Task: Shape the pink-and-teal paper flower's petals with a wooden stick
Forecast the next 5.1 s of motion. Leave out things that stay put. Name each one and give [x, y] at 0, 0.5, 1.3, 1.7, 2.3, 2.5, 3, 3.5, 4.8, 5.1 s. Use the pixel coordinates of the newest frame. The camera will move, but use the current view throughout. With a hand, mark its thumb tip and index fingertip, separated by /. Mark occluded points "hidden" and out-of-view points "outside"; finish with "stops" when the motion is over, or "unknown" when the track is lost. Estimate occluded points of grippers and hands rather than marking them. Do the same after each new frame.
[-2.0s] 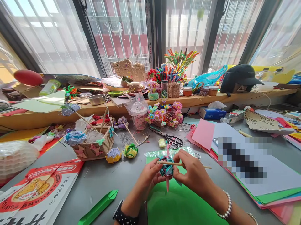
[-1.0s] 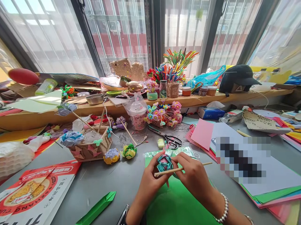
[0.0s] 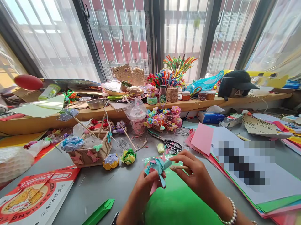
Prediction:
pink-and-teal paper flower: [158, 169] [160, 171] [161, 166] [159, 161] [162, 164] [163, 165] [163, 165] [157, 162] [163, 171] [163, 174]
wooden stick: [182, 167] [185, 183] [176, 189] [179, 181] [175, 187] [176, 188] [175, 188] [183, 177] [185, 179] [185, 185]
left hand: [158, 170]/[162, 166] [153, 166]/[163, 161] [161, 167]/[159, 171] [158, 165]/[159, 172] [157, 166]/[159, 171] [157, 166]/[158, 172] [157, 165]/[159, 172] [141, 157]/[145, 154] [164, 182]/[162, 159] [164, 183]/[163, 161]
right hand: [173, 166]/[169, 162] [173, 173]/[168, 167] [168, 180]/[161, 177] [165, 176]/[166, 177] [165, 179]/[167, 189] [165, 179]/[168, 189] [165, 179]/[167, 191] [171, 169]/[170, 172] [171, 175]/[166, 162] [170, 180]/[164, 165]

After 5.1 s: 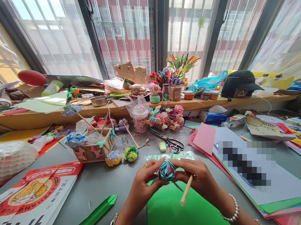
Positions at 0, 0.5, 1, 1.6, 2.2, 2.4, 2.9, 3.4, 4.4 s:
pink-and-teal paper flower: [166, 171] [166, 169] [166, 170] [168, 176] [168, 171] [168, 173] [168, 174] [168, 172] [164, 162]
wooden stick: [190, 182] [189, 179] [191, 176] [191, 178] [190, 173] [190, 176] [189, 175] [188, 176] [193, 173]
left hand: [167, 180]/[167, 159] [167, 180]/[166, 157] [162, 179]/[161, 162] [165, 184]/[166, 169] [165, 181]/[165, 163] [165, 183]/[166, 165] [167, 183]/[168, 167] [166, 180]/[167, 165] [152, 160]/[160, 156]
right hand: [174, 177]/[168, 163] [174, 173]/[168, 161] [173, 176]/[169, 164] [172, 180]/[167, 171] [172, 179]/[169, 165] [171, 180]/[168, 168] [170, 180]/[168, 171] [170, 176]/[167, 168] [177, 166]/[174, 167]

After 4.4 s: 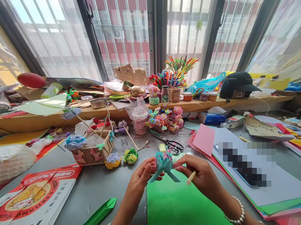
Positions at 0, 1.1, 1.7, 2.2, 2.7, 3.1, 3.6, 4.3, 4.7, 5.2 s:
pink-and-teal paper flower: [163, 164] [164, 172] [164, 170] [164, 172] [163, 160] [161, 162] [159, 162] [159, 162] [159, 162] [163, 159]
wooden stick: [193, 175] [178, 177] [179, 174] [178, 172] [190, 171] [184, 188] [182, 191] [183, 192] [181, 193] [189, 173]
left hand: [152, 162]/[159, 158] [166, 174]/[168, 170] [165, 173]/[168, 169] [164, 174]/[168, 171] [158, 166]/[140, 151] [161, 166]/[155, 155] [161, 166]/[154, 158] [160, 166]/[154, 158] [159, 166]/[153, 158] [160, 169]/[144, 150]
right hand: [176, 168]/[174, 170] [171, 175]/[167, 173] [173, 170]/[168, 174] [174, 173]/[171, 174] [180, 166]/[175, 167] [177, 174]/[170, 173] [173, 177]/[168, 179] [171, 180]/[165, 181] [171, 180]/[165, 181] [178, 170]/[173, 168]

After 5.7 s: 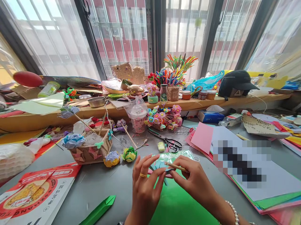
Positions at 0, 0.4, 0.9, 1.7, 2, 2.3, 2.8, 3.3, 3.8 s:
pink-and-teal paper flower: [160, 171] [163, 180] [166, 190] [166, 196] [167, 204] [170, 202] [169, 199] [167, 193] [167, 196]
wooden stick: [178, 167] [176, 165] [176, 165] [177, 174] [175, 176] [175, 175] [175, 175] [175, 175] [174, 182]
left hand: [159, 172]/[166, 171] [159, 170]/[164, 172] [165, 173]/[166, 181] [171, 180]/[170, 178] [170, 181]/[167, 184] [173, 187]/[168, 186] [169, 184]/[165, 185] [167, 179]/[165, 180] [164, 187]/[165, 186]
right hand: [171, 171]/[170, 175] [169, 171]/[173, 179] [168, 177]/[172, 177] [169, 179]/[172, 180] [169, 182]/[172, 184] [170, 181]/[171, 184] [172, 183]/[172, 183] [172, 179]/[169, 178] [173, 183]/[168, 183]

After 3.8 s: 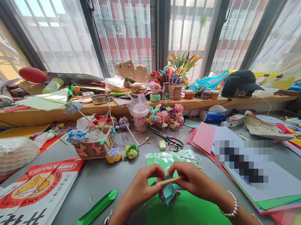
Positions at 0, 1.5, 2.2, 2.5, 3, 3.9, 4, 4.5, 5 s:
pink-and-teal paper flower: [168, 193] [167, 187] [171, 192] [170, 188] [173, 191] [172, 196] [171, 194] [171, 192] [171, 187]
wooden stick: [175, 179] [172, 179] [181, 177] [181, 177] [181, 177] [179, 178] [181, 175] [182, 174] [180, 170]
left hand: [165, 184]/[166, 183] [162, 175]/[164, 178] [167, 177]/[163, 176] [167, 173]/[162, 172] [170, 175]/[164, 174] [171, 181]/[171, 182] [171, 181]/[170, 182] [168, 179]/[171, 179] [169, 177]/[170, 174]
right hand: [174, 180]/[170, 180] [175, 177]/[167, 176] [172, 177]/[169, 179] [173, 176]/[171, 180] [173, 177]/[172, 182] [174, 182]/[175, 187] [173, 182]/[176, 187] [173, 179]/[175, 184] [172, 176]/[174, 181]

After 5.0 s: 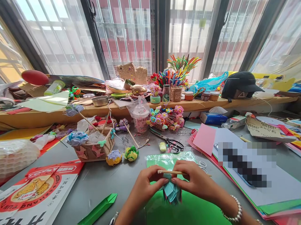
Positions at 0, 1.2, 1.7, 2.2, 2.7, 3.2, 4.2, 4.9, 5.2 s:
pink-and-teal paper flower: [172, 190] [169, 162] [164, 160] [166, 159] [168, 163] [167, 173] [165, 176] [165, 174] [164, 171]
wooden stick: [181, 173] [188, 188] [185, 171] [180, 172] [182, 168] [187, 168] [187, 167] [181, 164] [182, 166]
left hand: [170, 180]/[170, 177] [161, 177]/[170, 172] [161, 180]/[168, 171] [164, 181]/[170, 173] [164, 176]/[167, 163] [169, 182]/[158, 153] [168, 189]/[171, 168] [172, 183]/[170, 172] [172, 177]/[168, 160]
right hand: [172, 179]/[175, 184] [182, 180]/[171, 177] [174, 167]/[175, 178] [171, 175]/[172, 182] [173, 171]/[175, 180] [177, 176]/[184, 188] [174, 170]/[175, 176] [174, 170]/[175, 174] [175, 166]/[173, 167]

